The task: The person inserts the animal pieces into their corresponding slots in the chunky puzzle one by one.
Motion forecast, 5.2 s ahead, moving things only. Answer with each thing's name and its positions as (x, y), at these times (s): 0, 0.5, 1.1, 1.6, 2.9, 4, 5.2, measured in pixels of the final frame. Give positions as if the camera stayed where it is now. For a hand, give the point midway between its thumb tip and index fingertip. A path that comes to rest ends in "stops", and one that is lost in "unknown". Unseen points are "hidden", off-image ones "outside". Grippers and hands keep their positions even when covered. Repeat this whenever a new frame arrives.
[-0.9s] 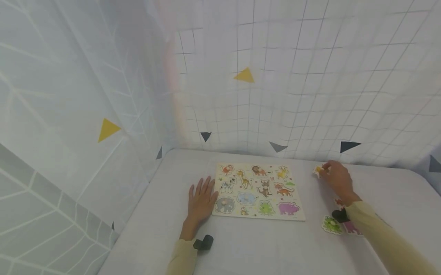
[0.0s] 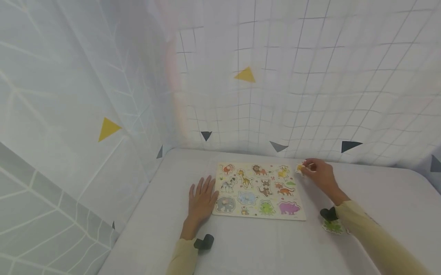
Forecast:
yellow animal puzzle piece: (301, 168) (288, 171) (283, 173) stops
right hand: (307, 168) (294, 170) (289, 171) (289, 173) (289, 173) (310, 177) unknown

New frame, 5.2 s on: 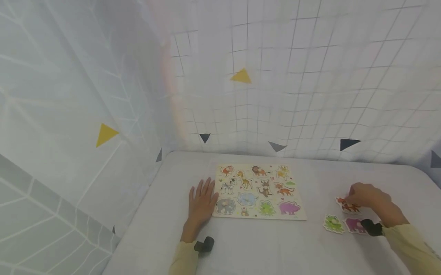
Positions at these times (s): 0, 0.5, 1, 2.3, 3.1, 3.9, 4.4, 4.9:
orange tiger puzzle piece: hidden hidden (337, 192) (307, 199) (304, 201) (297, 193) (287, 191) (283, 189)

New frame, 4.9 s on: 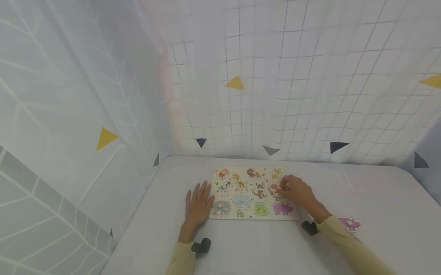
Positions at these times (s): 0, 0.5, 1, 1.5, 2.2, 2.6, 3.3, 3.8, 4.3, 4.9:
right hand: (284, 191) (283, 192) (282, 193) (292, 195) (312, 199) (318, 201) (333, 209) (333, 217) (330, 221) (329, 223)

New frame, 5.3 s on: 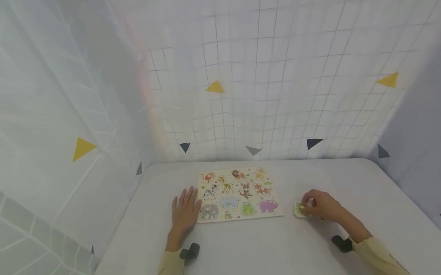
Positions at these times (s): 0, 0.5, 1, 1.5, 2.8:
green frog puzzle piece: (300, 210) (282, 203) (263, 200) (249, 206) (248, 207)
right hand: (307, 210) (287, 202) (269, 199) (256, 203) (257, 205)

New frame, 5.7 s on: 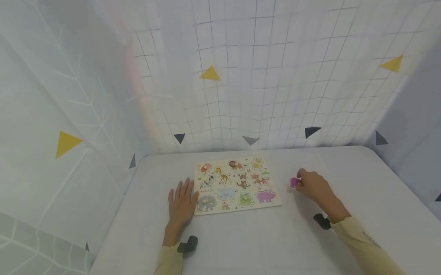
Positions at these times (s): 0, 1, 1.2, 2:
purple hippo puzzle piece: (296, 183) (267, 192) (264, 194) (264, 195)
right hand: (303, 184) (272, 191) (270, 193) (270, 194)

